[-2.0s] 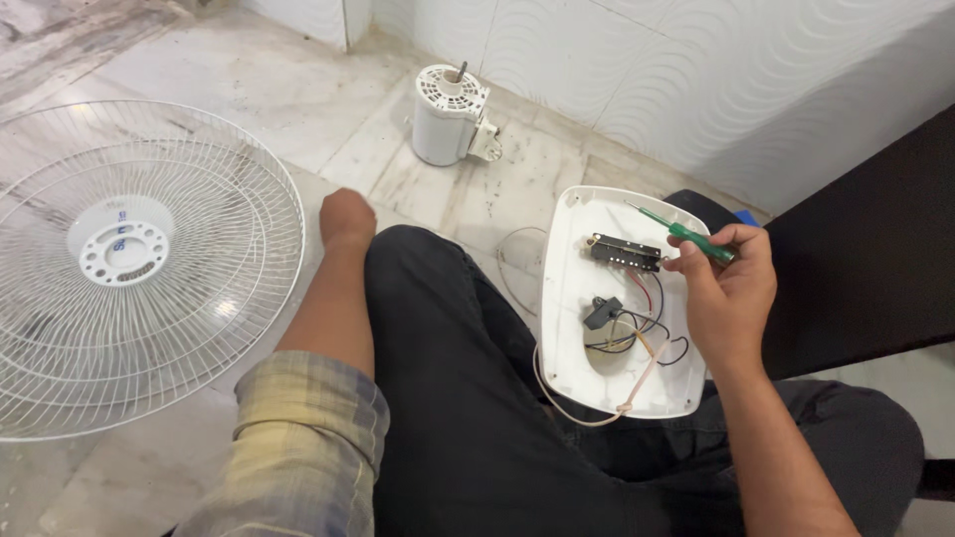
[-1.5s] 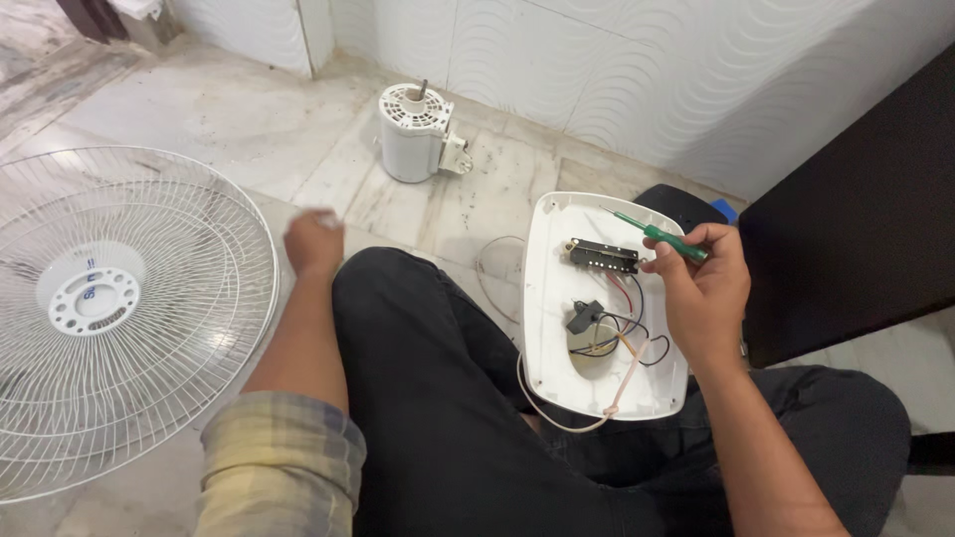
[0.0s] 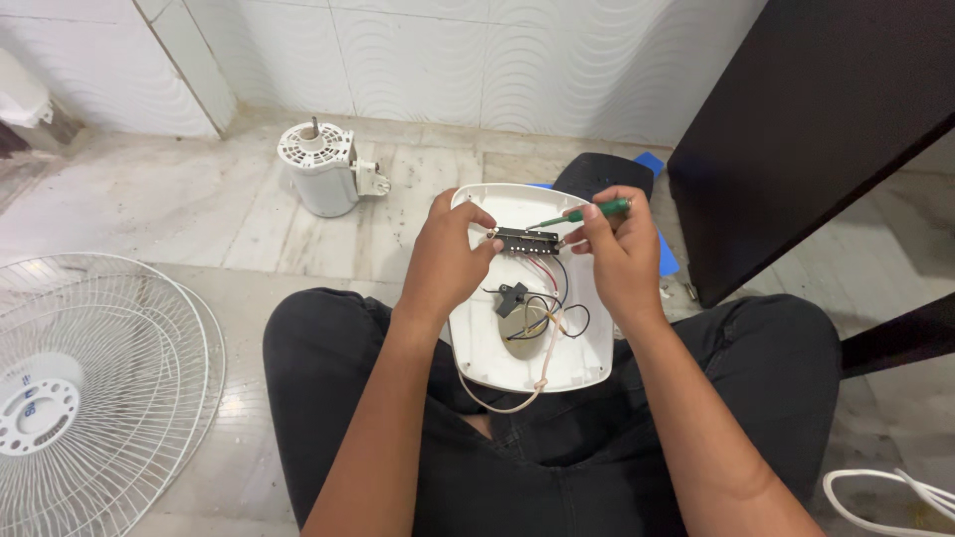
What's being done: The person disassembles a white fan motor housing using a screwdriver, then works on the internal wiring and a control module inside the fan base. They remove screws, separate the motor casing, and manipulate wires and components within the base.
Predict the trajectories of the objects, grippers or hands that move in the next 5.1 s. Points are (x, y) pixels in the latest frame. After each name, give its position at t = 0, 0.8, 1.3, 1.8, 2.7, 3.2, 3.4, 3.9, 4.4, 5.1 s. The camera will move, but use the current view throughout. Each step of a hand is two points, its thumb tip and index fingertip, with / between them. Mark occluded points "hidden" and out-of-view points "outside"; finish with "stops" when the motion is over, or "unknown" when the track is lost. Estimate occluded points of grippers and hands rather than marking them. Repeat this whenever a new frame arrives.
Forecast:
green screwdriver: (585, 213) (571, 217) (569, 221) (563, 214) (549, 211) (549, 214) (554, 212) (551, 205) (543, 204) (533, 207)
left hand: (500, 243)/(490, 222) (504, 241)/(502, 232) (508, 240)/(505, 226) (507, 243)/(505, 232) (508, 244)/(507, 232) (511, 246)/(509, 226) (515, 255)/(504, 233) (525, 238)/(522, 190) (504, 237)/(522, 199) (514, 225)/(511, 231)
right hand: (588, 207)/(595, 201) (560, 219)/(577, 194) (559, 223)/(577, 198) (545, 219)/(564, 196) (529, 216)/(550, 203) (531, 215)/(548, 184) (537, 214)/(562, 172) (529, 216)/(572, 162) (518, 220)/(569, 158) (513, 223)/(546, 165)

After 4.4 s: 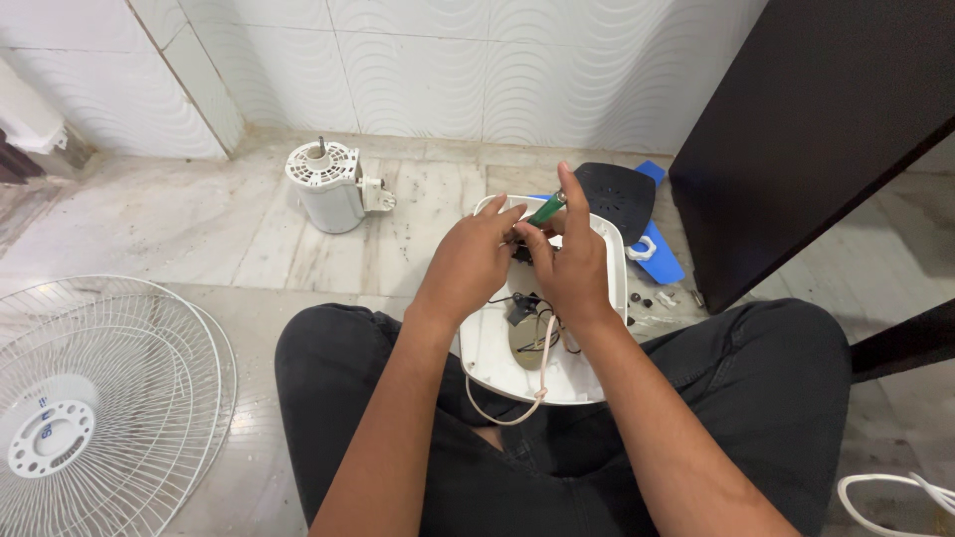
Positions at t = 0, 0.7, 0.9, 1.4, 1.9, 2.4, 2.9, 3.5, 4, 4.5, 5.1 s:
green screwdriver: (545, 212) (534, 215) (535, 214) (535, 215) (538, 213) (537, 214) (536, 215) (533, 212) stops
left hand: (507, 245)/(524, 207) (517, 233)/(514, 238) (524, 229)/(528, 223) (517, 236)/(515, 234) (523, 240)/(527, 207) (521, 230)/(527, 233) (526, 230)/(522, 232) (523, 231)/(518, 230) (518, 232)/(514, 228) (515, 230)/(508, 232) (509, 245)/(508, 229)
right hand: (520, 228)/(569, 167) (515, 231)/(546, 174) (528, 221)/(542, 176) (520, 235)/(547, 187) (530, 228)/(560, 179) (530, 230)/(553, 180) (525, 235)/(554, 180) (523, 233)/(546, 180) (520, 232)/(541, 180) (523, 231)/(535, 181) (518, 220)/(543, 177)

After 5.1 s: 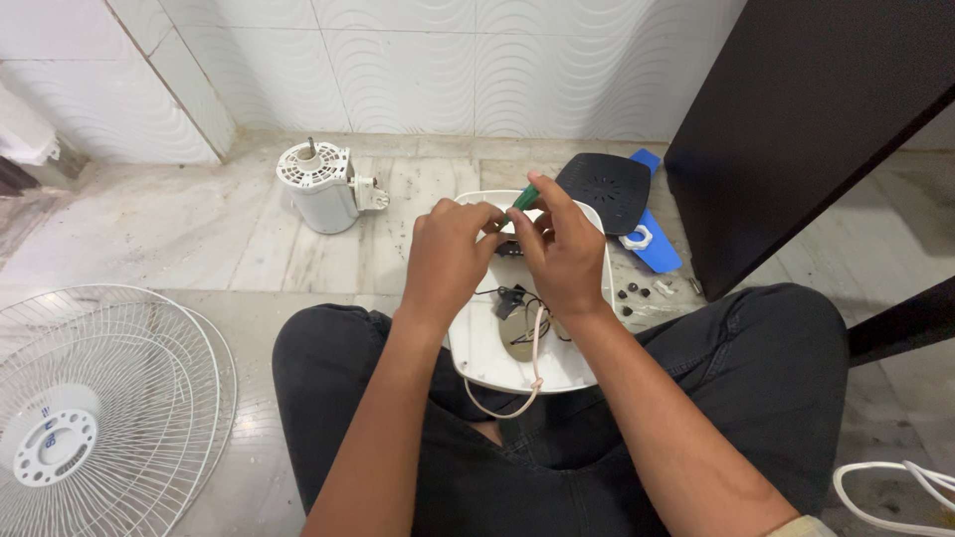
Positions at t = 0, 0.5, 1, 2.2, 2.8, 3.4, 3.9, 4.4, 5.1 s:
green screwdriver: (522, 201) (515, 201) (522, 205) (541, 216) (530, 211) (555, 211) stops
left hand: (503, 238)/(502, 223) (501, 222)/(504, 219) (512, 226)/(508, 226) (521, 236)/(515, 237) (517, 237)/(512, 235) (501, 251)/(515, 217) (498, 260)/(506, 247) (506, 254)/(504, 249) (498, 257)/(500, 251)
right hand: (511, 213)/(535, 169) (509, 217)/(522, 171) (520, 225)/(536, 174) (523, 232)/(540, 207) (520, 227)/(516, 210) (540, 220)/(545, 216) (536, 227)/(549, 206) (533, 228)/(547, 207) (539, 229)/(546, 199)

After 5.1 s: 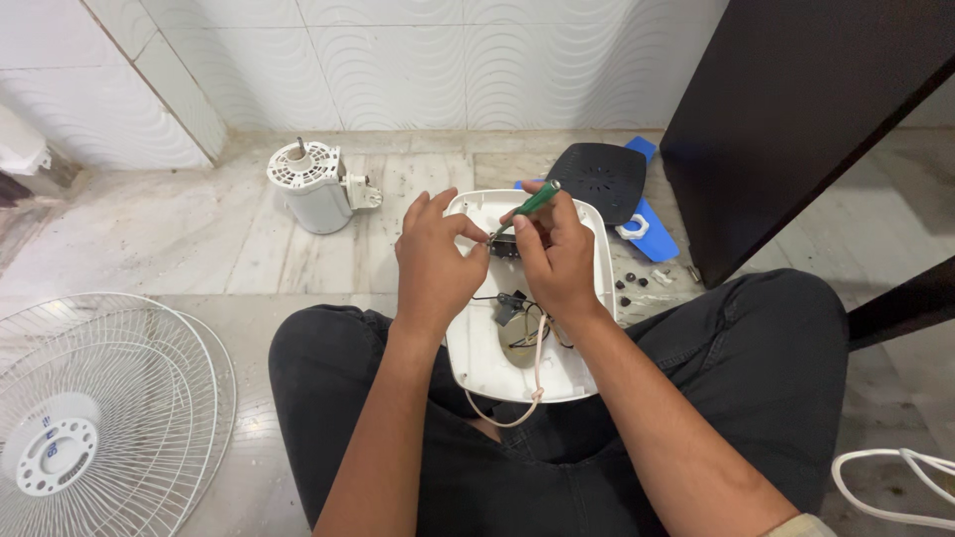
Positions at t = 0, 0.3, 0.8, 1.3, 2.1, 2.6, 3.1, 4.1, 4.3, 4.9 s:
green screwdriver: (531, 204) (527, 205) (538, 204) (508, 227) (510, 230) (510, 229) (502, 242) (494, 236) (490, 239) (565, 205)
white fan base: (527, 297) (527, 297) (527, 297) (527, 297) (499, 299) (495, 299) (501, 304) (492, 301) stops
black switch module with blue buttons: (509, 246) (509, 246) (509, 246) (509, 246) (462, 261) (458, 257) (457, 261) hidden hidden (482, 253)
left hand: (480, 249)/(482, 243) (483, 246)/(483, 235) (496, 247)/(483, 238) (472, 230)/(464, 225) (274, 333)/(272, 335) (261, 337)/(251, 332) (396, 234)/(391, 228) (457, 247)/(469, 223) (453, 247)/(465, 222) (456, 260)/(472, 230)
right hand: (518, 219)/(524, 188) (516, 220)/(520, 194) (529, 213)/(536, 194) (488, 229)/(504, 219) (491, 231)/(502, 223) (493, 232)/(505, 222) (485, 248)/(497, 240) (467, 249)/(480, 234) (463, 249)/(476, 236) (547, 206)/(557, 193)

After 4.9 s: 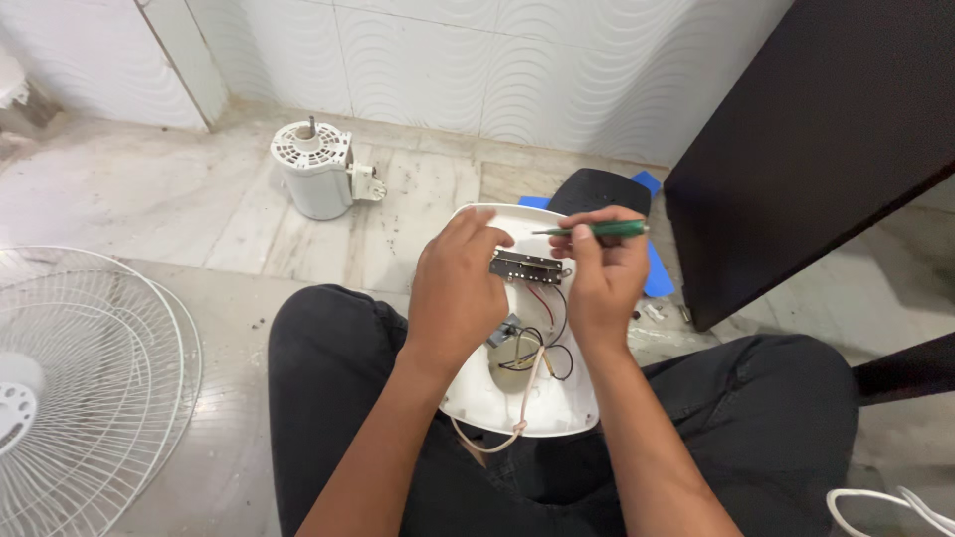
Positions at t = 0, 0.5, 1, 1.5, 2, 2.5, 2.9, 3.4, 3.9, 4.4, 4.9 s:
green screwdriver: (600, 230) (625, 228) (629, 227) (627, 230) (626, 230) (602, 223) (600, 230) (596, 235) (595, 241) (585, 246) (580, 234)
white fan base: (521, 319) (520, 320) (522, 319) (522, 319) (524, 321) (512, 296) (500, 279) stops
black switch module with blue buttons: (527, 268) (527, 270) (527, 269) (528, 268) (531, 267) (519, 246) (505, 224) (501, 223) (483, 232) (514, 230) (532, 246)
left hand: (484, 271)/(504, 242) (505, 287)/(509, 253) (505, 286)/(509, 253) (506, 284)/(511, 252) (508, 282)/(513, 248) (503, 264)/(503, 230) (491, 239)/(493, 215) (485, 240)/(484, 209) (474, 256)/(459, 203) (496, 251)/(483, 191) (511, 257)/(509, 236)
right hand: (581, 228)/(593, 217) (617, 223)/(625, 214) (622, 222)/(628, 215) (621, 223)/(626, 217) (620, 223)/(624, 219) (585, 226)/(594, 218) (582, 228)/(589, 222) (578, 235)/(585, 227) (577, 242)/(584, 232) (565, 252)/(562, 247) (562, 243)/(546, 234)

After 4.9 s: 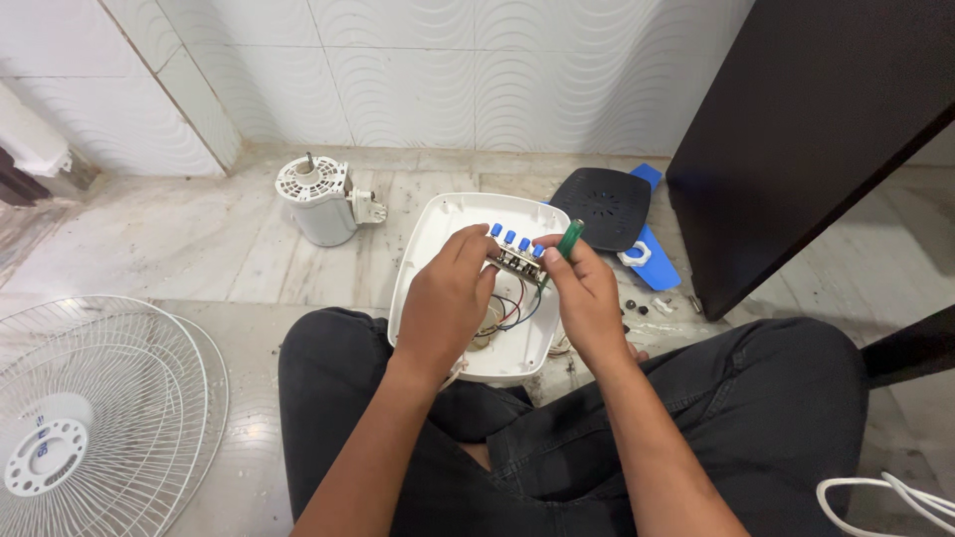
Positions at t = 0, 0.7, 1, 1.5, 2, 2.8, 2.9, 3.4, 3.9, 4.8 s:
green screwdriver: (567, 242) (559, 247) (559, 249) (559, 247) (556, 250) (554, 258) (554, 258) (557, 256) (564, 253) (565, 253)
black switch module with blue buttons: (516, 258) (509, 255) (507, 254) (507, 254) (481, 246) (493, 253) (493, 254) (497, 254) (502, 257) (504, 258)
left hand: (495, 270)/(490, 250) (488, 274)/(483, 222) (477, 252)/(465, 211) (477, 251)/(472, 237) (445, 237)/(446, 241) (458, 250)/(459, 242) (459, 250)/(460, 242) (463, 247)/(464, 245) (458, 240)/(471, 248) (460, 241)/(471, 251)
right hand: (549, 252)/(534, 244) (537, 258)/(527, 252) (536, 259)/(527, 251) (537, 256)/(528, 248) (533, 263)/(528, 233) (519, 288)/(521, 249) (518, 287)/(520, 248) (522, 280)/(523, 245) (537, 276)/(528, 252) (537, 277)/(530, 252)

